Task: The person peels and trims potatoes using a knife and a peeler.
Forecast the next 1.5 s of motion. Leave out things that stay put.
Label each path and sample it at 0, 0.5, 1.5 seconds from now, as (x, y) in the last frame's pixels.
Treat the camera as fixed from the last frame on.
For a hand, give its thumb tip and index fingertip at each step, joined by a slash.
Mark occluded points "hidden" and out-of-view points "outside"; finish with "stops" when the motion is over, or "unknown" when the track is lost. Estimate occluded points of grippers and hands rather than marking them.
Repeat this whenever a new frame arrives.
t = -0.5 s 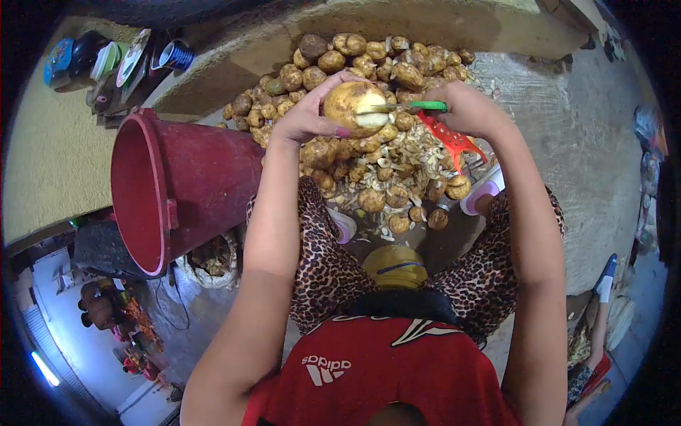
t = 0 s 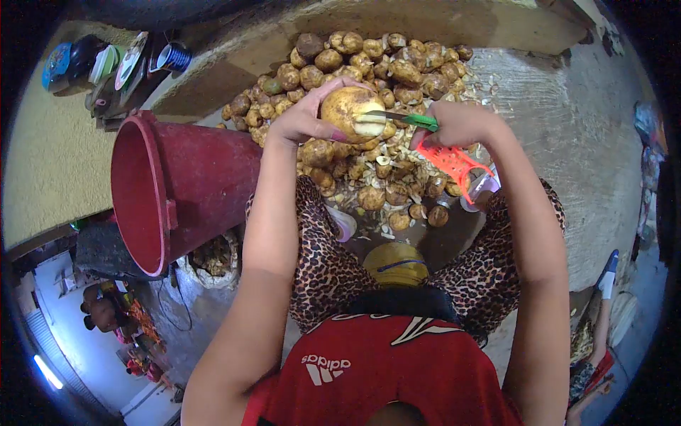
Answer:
large yellow potato: (352, 114) (348, 108) (356, 93)
green-handled knife: (405, 118) (393, 108) (380, 90)
red-orange peeler: (454, 165) (436, 140) (420, 135)
left hand: (341, 137)/(362, 89) (339, 133)/(356, 81) (373, 111)/(346, 80)
right hand: (432, 150)/(419, 145) (418, 113)/(400, 102) (417, 95)/(406, 80)

